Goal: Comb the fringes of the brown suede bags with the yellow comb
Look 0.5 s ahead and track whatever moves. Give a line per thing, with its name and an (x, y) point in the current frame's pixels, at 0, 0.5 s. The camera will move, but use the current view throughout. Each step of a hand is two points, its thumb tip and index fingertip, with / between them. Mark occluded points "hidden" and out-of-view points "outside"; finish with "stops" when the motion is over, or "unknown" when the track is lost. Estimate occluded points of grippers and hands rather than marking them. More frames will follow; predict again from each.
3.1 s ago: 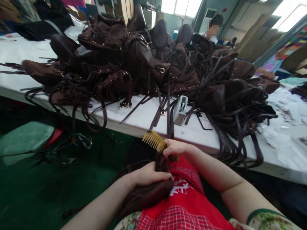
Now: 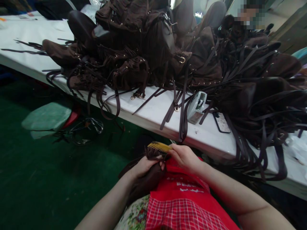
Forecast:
brown suede fringed bag: (145, 176) (149, 170)
yellow comb: (160, 148) (152, 150)
left hand: (162, 157)/(162, 169) (180, 192)/(179, 194)
right hand: (169, 150)/(169, 154) (159, 150)/(162, 151)

